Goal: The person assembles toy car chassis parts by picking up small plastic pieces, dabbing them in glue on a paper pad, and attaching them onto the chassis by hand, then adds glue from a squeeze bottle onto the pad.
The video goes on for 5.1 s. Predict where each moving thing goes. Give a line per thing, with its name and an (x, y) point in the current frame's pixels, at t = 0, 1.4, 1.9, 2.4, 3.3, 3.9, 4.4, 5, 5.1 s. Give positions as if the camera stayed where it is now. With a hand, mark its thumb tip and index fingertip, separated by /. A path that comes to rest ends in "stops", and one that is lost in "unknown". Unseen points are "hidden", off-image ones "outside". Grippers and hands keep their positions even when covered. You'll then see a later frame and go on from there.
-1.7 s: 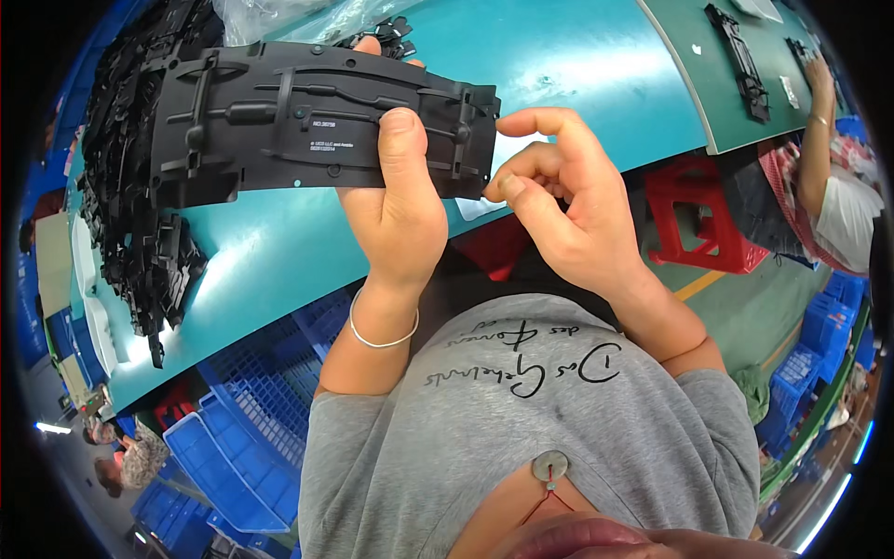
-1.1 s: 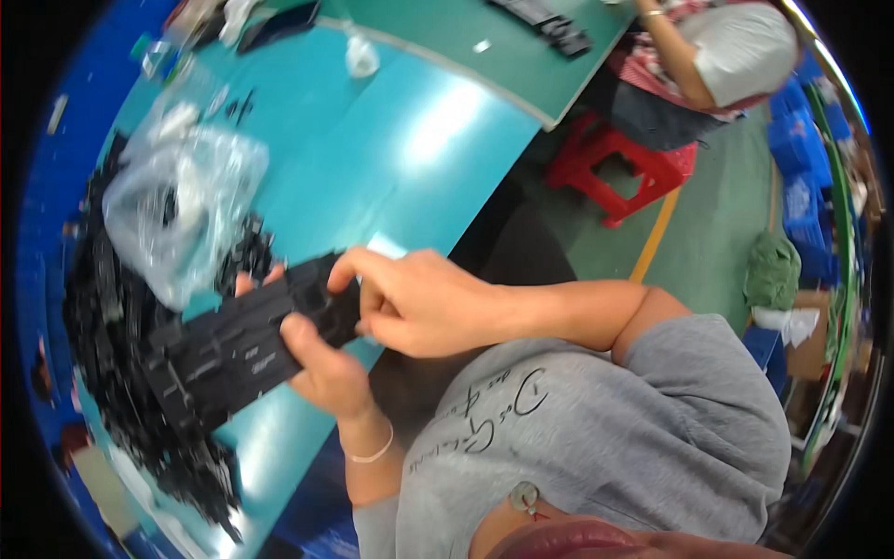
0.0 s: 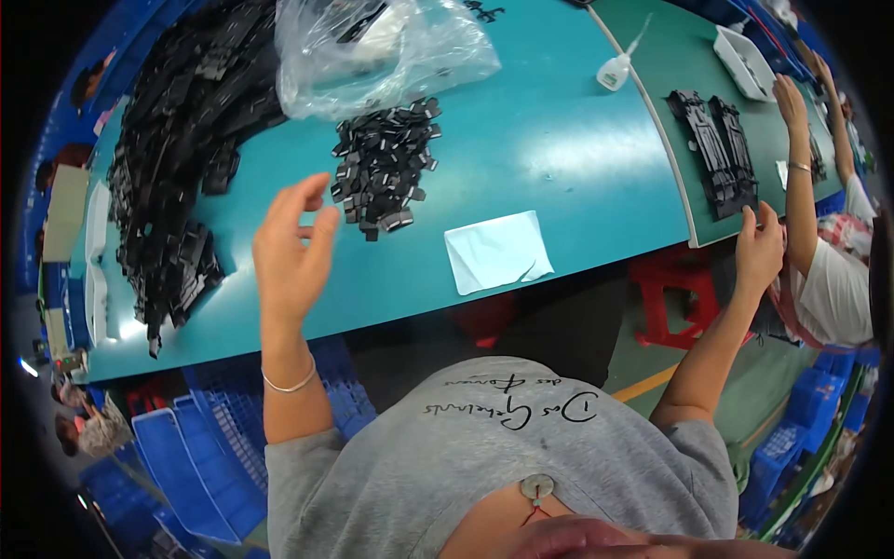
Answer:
black toy car chassis: hidden (195, 154) (394, 136) (410, 165) (418, 168) (417, 161) (413, 156) (402, 164) (404, 163)
small black plastic piece: hidden (551, 180) (513, 248) (508, 259) (513, 254) (516, 258) (542, 232) (549, 222) (556, 220)
left hand: (332, 208)/(328, 178) (157, 108)/(208, 83) (357, 125)/(379, 112) (360, 138)/(373, 125) (367, 137)/(377, 125) (380, 137)/(395, 120) (423, 164)/(421, 138) (405, 165)/(428, 136) (408, 160)/(433, 137)
right hand: (747, 204)/(762, 196) (563, 171)/(549, 162) (536, 244)/(522, 240) (533, 256)/(497, 239) (533, 248)/(529, 247) (542, 260)/(537, 259) (550, 235)/(549, 230) (559, 220)/(554, 221) (563, 219)/(559, 217)

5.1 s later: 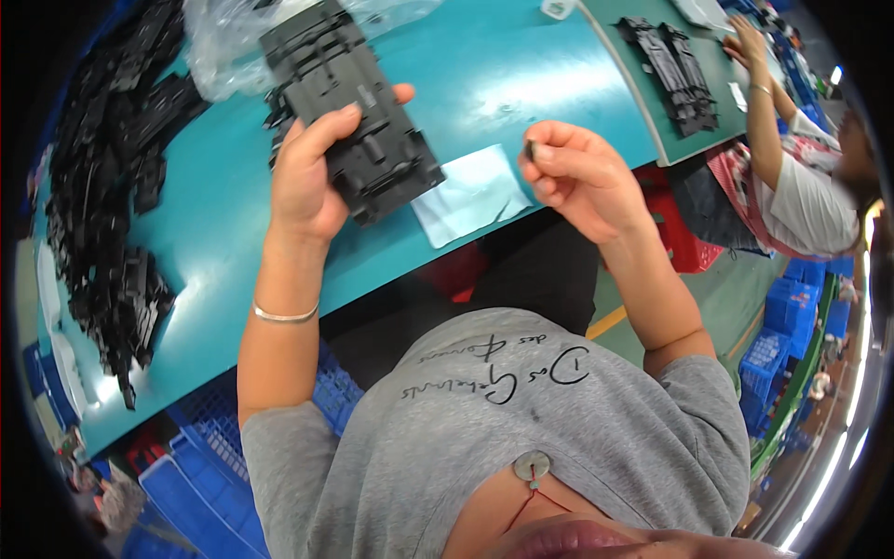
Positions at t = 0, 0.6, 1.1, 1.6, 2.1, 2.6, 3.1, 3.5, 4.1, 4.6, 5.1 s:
black toy car chassis: (348, 112) (330, 109) (408, 261) (422, 272) (331, 263) (315, 241) (319, 264) (333, 289) (335, 293) (340, 297) (347, 300)
small black plastic piece: (529, 150) (477, 191) (539, 55) (464, 64) (488, 84) (511, 135) (473, 189) (457, 182) (445, 189) stops
left hand: (353, 106)/(378, 79) (324, 101)/(358, 57) (373, 237)/(439, 221) (413, 248)/(472, 242) (405, 259)/(395, 201) (379, 248)/(372, 207) (405, 255)/(374, 192) (425, 274)/(380, 205) (425, 263)/(378, 203) (426, 264)/(382, 204) (432, 263)/(394, 206)
right hand: (538, 147)/(532, 147) (514, 189)/(505, 185) (558, 58)/(552, 55) (479, 72)/(479, 75) (501, 86)/(489, 92) (523, 129)/(514, 138) (489, 188)/(490, 173) (464, 183)/(467, 164) (462, 190)/(467, 156) stops

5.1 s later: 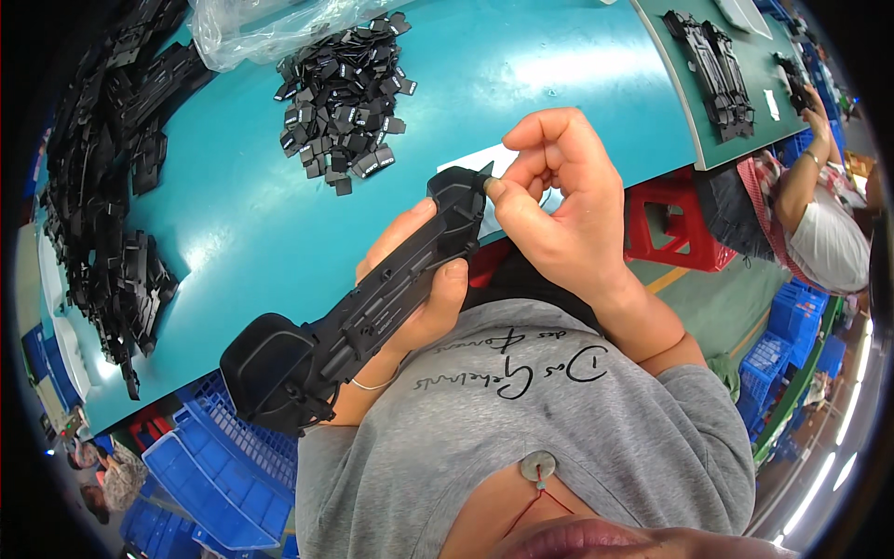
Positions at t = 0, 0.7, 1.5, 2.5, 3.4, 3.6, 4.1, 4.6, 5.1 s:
black toy car chassis: (370, 302) (375, 306) (332, 260) (327, 252) (317, 257) (318, 256) stops
small black plastic piece: (482, 183) (483, 181) (453, 165) (446, 167) (433, 160) stops
small black plastic piece: hidden hidden hidden (511, 103) (517, 186) (524, 170) (517, 184) (519, 185) (550, 175)
left hand: (465, 263)/(426, 199) (462, 259)/(424, 198) (438, 247)/(401, 172) (411, 243)/(375, 178) (395, 234)/(352, 171) unknown
right hand: (501, 187)/(513, 142) (500, 181)/(508, 142) (477, 149)/(473, 126) (520, 98)/(520, 98) (543, 178)/(509, 163) (550, 173)/(535, 159) (542, 177)/(538, 178) (552, 183)/(541, 182) (565, 170)/(557, 162)

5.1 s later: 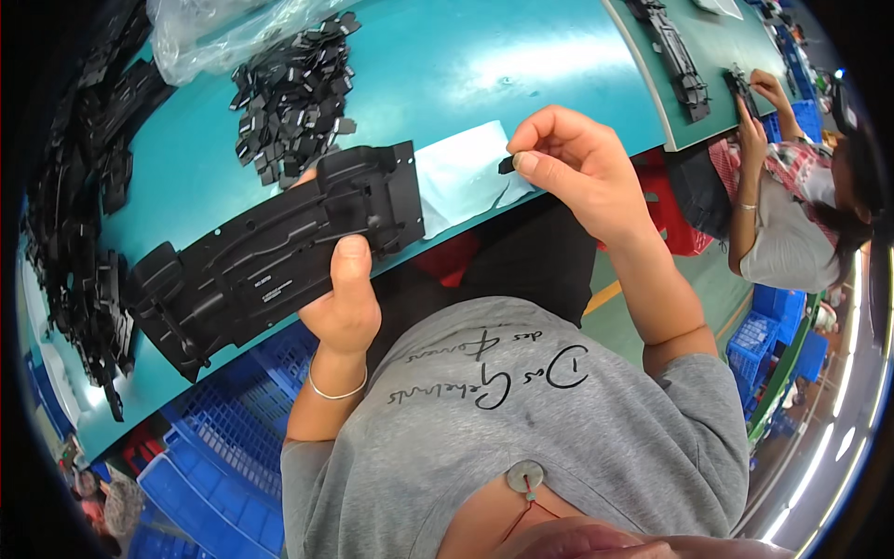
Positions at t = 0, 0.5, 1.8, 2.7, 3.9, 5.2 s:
black toy car chassis: (275, 259) (277, 256) (287, 239) (285, 267) (272, 249) (285, 192)
small black plastic piece: (386, 158) (383, 162) (422, 142) (433, 152) (432, 143) (428, 127)
small black plastic piece: (507, 165) (541, 151) (459, 236) (448, 246) (431, 238) (436, 222)
left hand: (351, 240)/(312, 174) (349, 239)/(311, 177) (384, 217)/(342, 148) (406, 232)/(361, 155) (399, 210)/(349, 142) (380, 170)/(381, 134)
right hand: (523, 158)/(514, 151) (552, 148)/(528, 137) (477, 229)/(484, 188) (465, 242)/(493, 213) (459, 233)/(467, 207) (509, 196)/(516, 138)

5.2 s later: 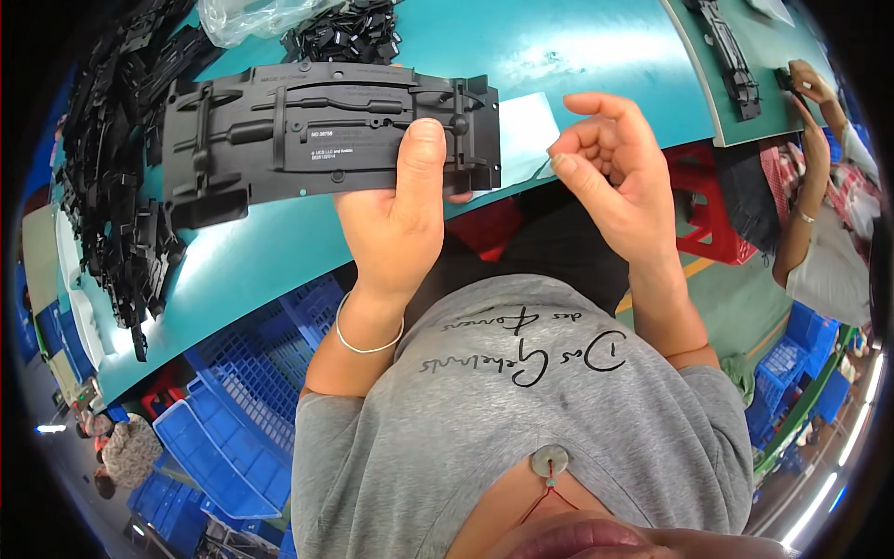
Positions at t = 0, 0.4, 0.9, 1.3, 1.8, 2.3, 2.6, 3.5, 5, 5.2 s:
black toy car chassis: (332, 136) (416, 81) (714, 63) (700, 27) (734, 52) stops
black toy car chassis: hidden hidden hidden hidden (130, 92) (159, 78) (186, 66) (402, 220) (359, 168) (362, 169)
small black plastic piece: hidden hidden hidden hidden hidden (422, 1) (551, 13) (537, 147) (525, 146) (526, 147)
left hand: (428, 121)/(432, 89) (491, 96)/(474, 49) (702, 115)/(683, 53) unknown
right hand: (557, 164)/(567, 108) (535, 212)/(591, 70) (718, 157)/(769, 126) (710, 74)/(749, 64) (543, 10)/outside outside (557, 21)/(538, 5) (558, 139)/(553, 135) (546, 137)/(544, 135) (547, 140)/(543, 136)

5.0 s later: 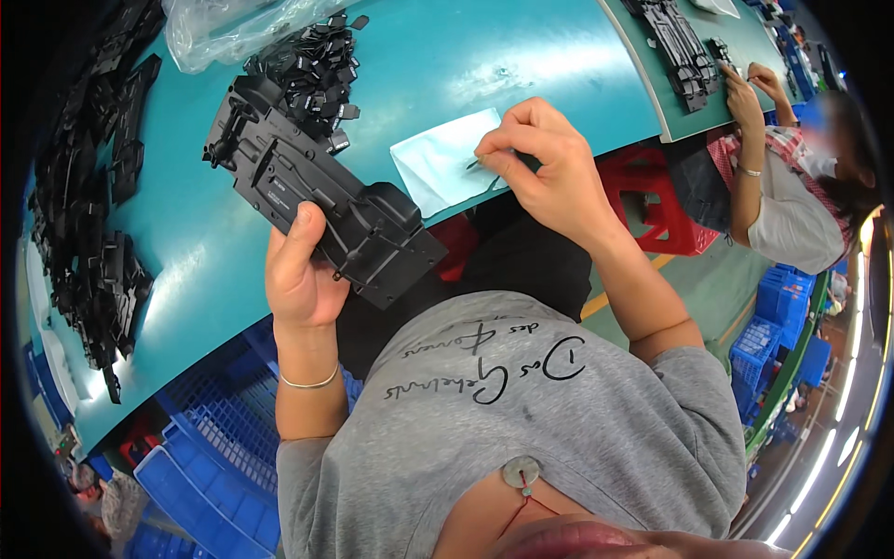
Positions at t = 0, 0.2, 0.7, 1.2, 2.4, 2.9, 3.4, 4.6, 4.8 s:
black toy car chassis: (319, 193) (322, 194) (323, 191) (347, 170) (338, 164) (348, 166) (346, 162) (329, 174) (327, 176)
small black plastic piece: (474, 164) (475, 164) (485, 153) (548, 119) (471, 168) (510, 132) (546, 115) (470, 168) (472, 169)
left hand: (294, 208)/(320, 172) (293, 214)/(320, 176) (294, 212)/(319, 164) (320, 181)/(335, 122) (324, 173)/(338, 116) (327, 173)/(339, 112) (331, 177)/(336, 116) unknown
right hand: (494, 153)/(491, 151) (494, 155)/(491, 152) (506, 146)/(503, 143) (559, 120)/(547, 122) (502, 159)/(489, 159) (526, 131)/(523, 131) (557, 117)/(545, 124) (490, 156)/(486, 155) (489, 158)/(487, 154)

